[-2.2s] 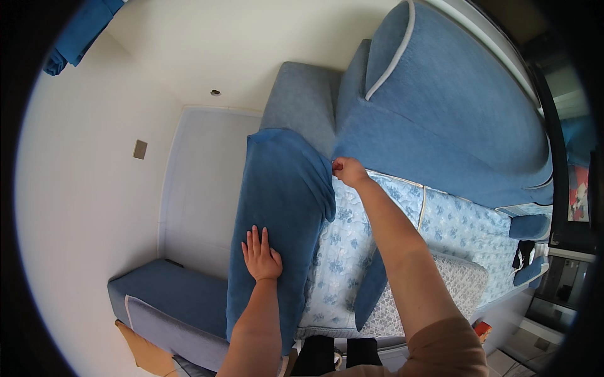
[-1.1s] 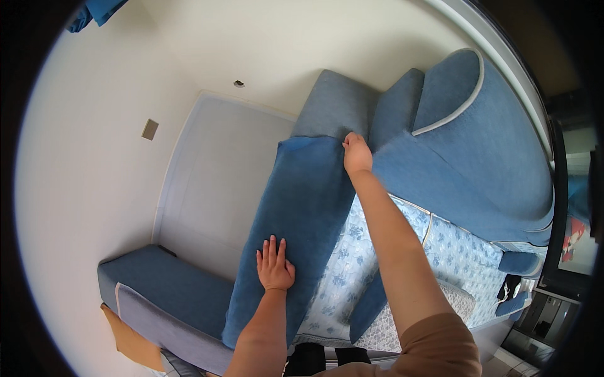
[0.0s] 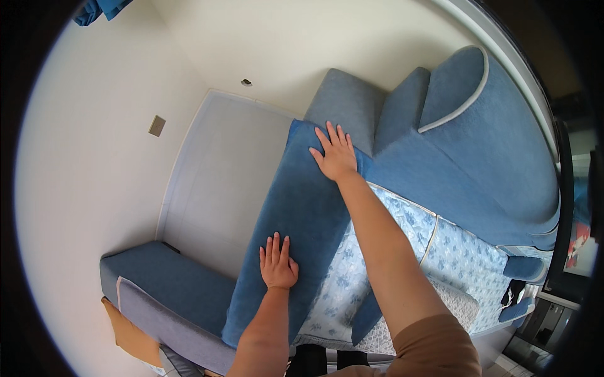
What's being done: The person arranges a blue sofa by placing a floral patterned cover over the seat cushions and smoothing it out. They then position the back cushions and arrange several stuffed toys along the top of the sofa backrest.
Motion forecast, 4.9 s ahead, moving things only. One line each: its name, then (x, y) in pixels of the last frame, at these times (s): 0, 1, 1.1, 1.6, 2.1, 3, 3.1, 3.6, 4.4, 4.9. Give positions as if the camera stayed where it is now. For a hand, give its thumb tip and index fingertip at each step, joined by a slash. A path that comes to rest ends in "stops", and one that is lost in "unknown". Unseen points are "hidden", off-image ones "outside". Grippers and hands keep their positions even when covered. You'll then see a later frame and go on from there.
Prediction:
blue armrest cover cloth: (296, 215) (263, 226) stops
blue and beige back cushion: (377, 322) (413, 302) (411, 298) (414, 309) (441, 309) (451, 219) (450, 217) (449, 208) (444, 211) (444, 211)
left hand: (288, 258)/(285, 237) (319, 289)/(319, 273) (343, 313)/(340, 299) (345, 322)/(344, 311) (393, 317)/(381, 298) (395, 220)/(393, 185) (390, 216)/(391, 183) (381, 204)/(387, 166) (380, 347)/(391, 330) (462, 362)/(479, 346)
right hand: (313, 152)/(319, 130) (445, 334)/(458, 328) (449, 335)/(460, 331) (453, 332)/(447, 334) (487, 329)/(486, 324) (488, 238)/(505, 225) (477, 237)/(502, 224) (475, 239)/(497, 220) (452, 359)/(471, 347) outside

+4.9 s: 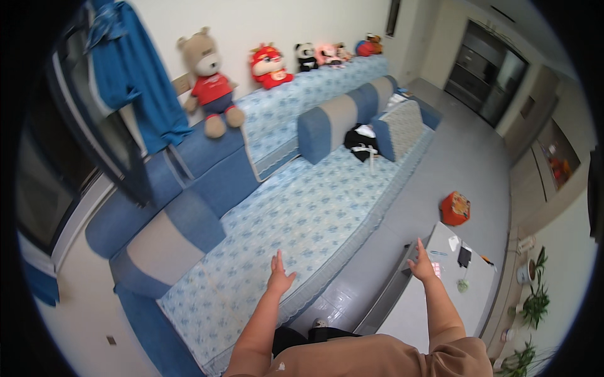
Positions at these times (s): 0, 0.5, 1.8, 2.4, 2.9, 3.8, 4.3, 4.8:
blue and beige back cushion: (399, 130) (399, 130) (398, 128) (396, 135) (396, 137) (396, 135) (398, 136) (383, 162)
left hand: (291, 275)/(272, 251) (283, 264)/(264, 245) (333, 192)/(313, 183) (353, 174)/(335, 164) (353, 182)/(335, 175) (358, 183)/(341, 177) (362, 179)/(346, 173) (350, 173)/(347, 183)
right hand: (406, 261)/(417, 238) (424, 243)/(437, 222) (394, 137)/(393, 131) (380, 127)/(381, 124) (379, 129)/(381, 130) (383, 131)/(386, 127) (390, 131)/(391, 129) (378, 158)/(379, 157)

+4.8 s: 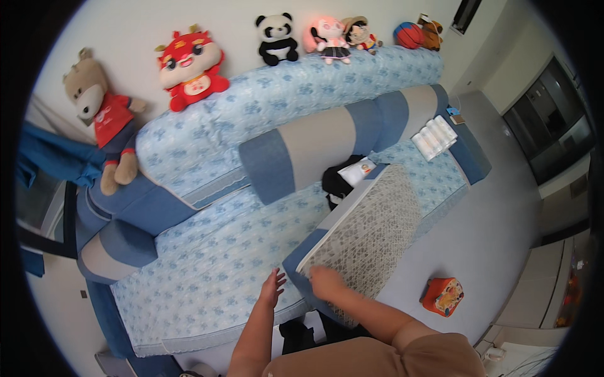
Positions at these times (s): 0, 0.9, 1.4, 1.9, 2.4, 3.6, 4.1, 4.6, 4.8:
blue and beige back cushion: (359, 240) (166, 359) (191, 322) (214, 314) (210, 303) (203, 317) (218, 323) (223, 322) (204, 323)
left hand: (275, 269)/(278, 269) (175, 349)/(186, 337) (182, 357)/(183, 348) (210, 341)/(218, 341) (218, 333)/(229, 326) (241, 360)/(225, 359) (226, 373)/outside outside outside
right hand: (313, 279)/(317, 276) (137, 349)/(139, 350) (235, 256)/(229, 258) (263, 261)/(262, 271) (256, 242)/(266, 235) (243, 344)/(227, 333) (242, 268)/(250, 247) (260, 272)/(274, 256) (244, 264)/(254, 253)

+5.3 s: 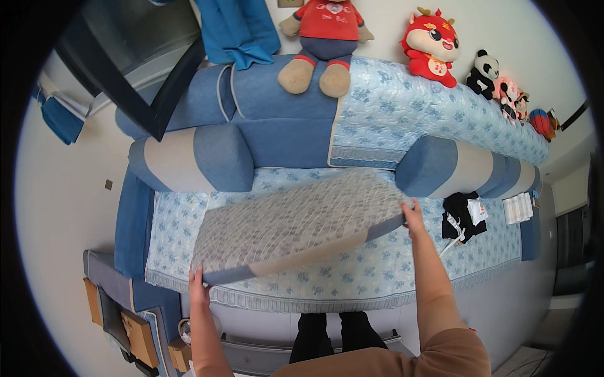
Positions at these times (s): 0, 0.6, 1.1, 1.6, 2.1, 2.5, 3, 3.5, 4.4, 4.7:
blue and beige back cushion: (300, 228) (334, 173) (330, 156) (325, 157) (333, 157) stops
red dragon plush: (431, 46) (431, 46) (431, 46) (431, 46) (431, 46) (431, 46) (431, 46) (431, 46) (420, 47) (419, 47)
left hand: (200, 269)/(196, 263) (261, 174)/(244, 150) (272, 165)/(273, 134) (273, 165)/(273, 136) (277, 225)/(279, 195) (309, 224)/(312, 190) (439, 224)/(448, 187) (463, 188)/(472, 150) (407, 75)/(384, 58) (403, 72)/(392, 68)
right hand: (400, 202)/(407, 199) (411, 172)/(427, 166) (385, 164)/(401, 141) (382, 164)/(395, 142) (402, 234)/(416, 210) (452, 246)/(471, 229) (516, 234)/(528, 217) (533, 235)/(543, 223) (473, 124)/(476, 106) (460, 115)/(461, 93)

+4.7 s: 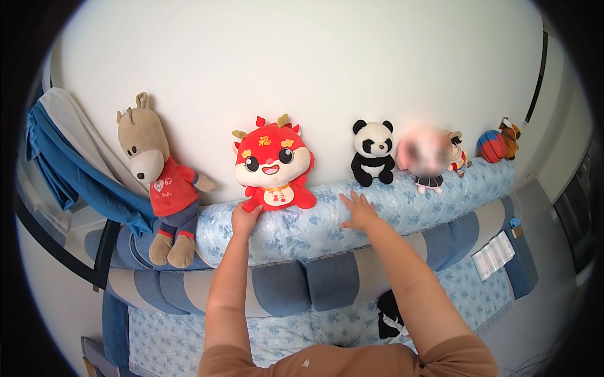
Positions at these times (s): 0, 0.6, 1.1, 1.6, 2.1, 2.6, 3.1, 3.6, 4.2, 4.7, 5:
red dragon plush: (273, 165) (226, 178) (252, 178) (259, 167) (260, 167) (260, 167) (274, 163) (284, 163) (288, 159) (281, 166) (297, 162)
panda plush: (373, 153) (373, 153) (373, 153) (373, 153) (373, 153) (384, 156) (427, 201) (382, 211) (240, 200) (218, 182) (222, 181)
left hand: (258, 206)/(250, 203) (227, 217)/(223, 218) (235, 214)/(230, 212) (243, 208)/(236, 206) (246, 208)/(240, 205) (242, 198)/(232, 195) (263, 190)/(257, 179) (283, 199)/(262, 185) (242, 224)/(230, 206) (220, 201)/(213, 190) (224, 201)/(217, 190)

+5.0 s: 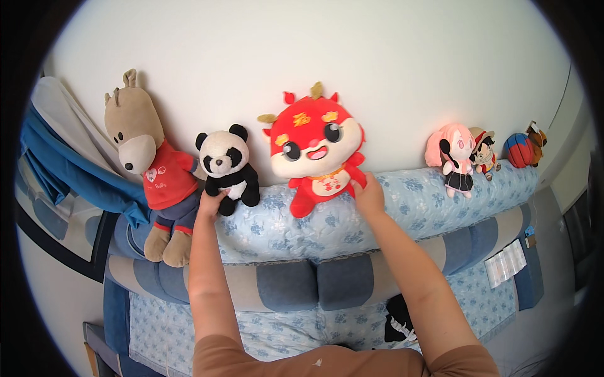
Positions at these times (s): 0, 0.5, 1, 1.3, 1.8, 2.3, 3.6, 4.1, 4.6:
red dragon plush: (316, 151) (332, 146) stops
panda plush: (227, 168) (236, 164) (240, 162) (236, 162) (243, 163) stops
pink-haired plush doll: (451, 158) (451, 158) (451, 158) (451, 158) (451, 158) (455, 156) (414, 151) stops
left hand: (229, 190)/(222, 177) (239, 187)/(232, 174) (241, 189)/(218, 169) (245, 179)/(233, 157) (380, 215)/(392, 197) (395, 190)/(394, 178) (394, 193)/(401, 174) (390, 192)/(393, 178) (390, 193)/(393, 178)
right hand: (353, 182)/(361, 177) (355, 186)/(366, 179) (359, 197)/(372, 173) (358, 200)/(371, 174) (411, 207)/(427, 184) (456, 180)/(473, 169) (407, 171)/(430, 152) (478, 173)/(493, 160) (473, 166)/(491, 151)

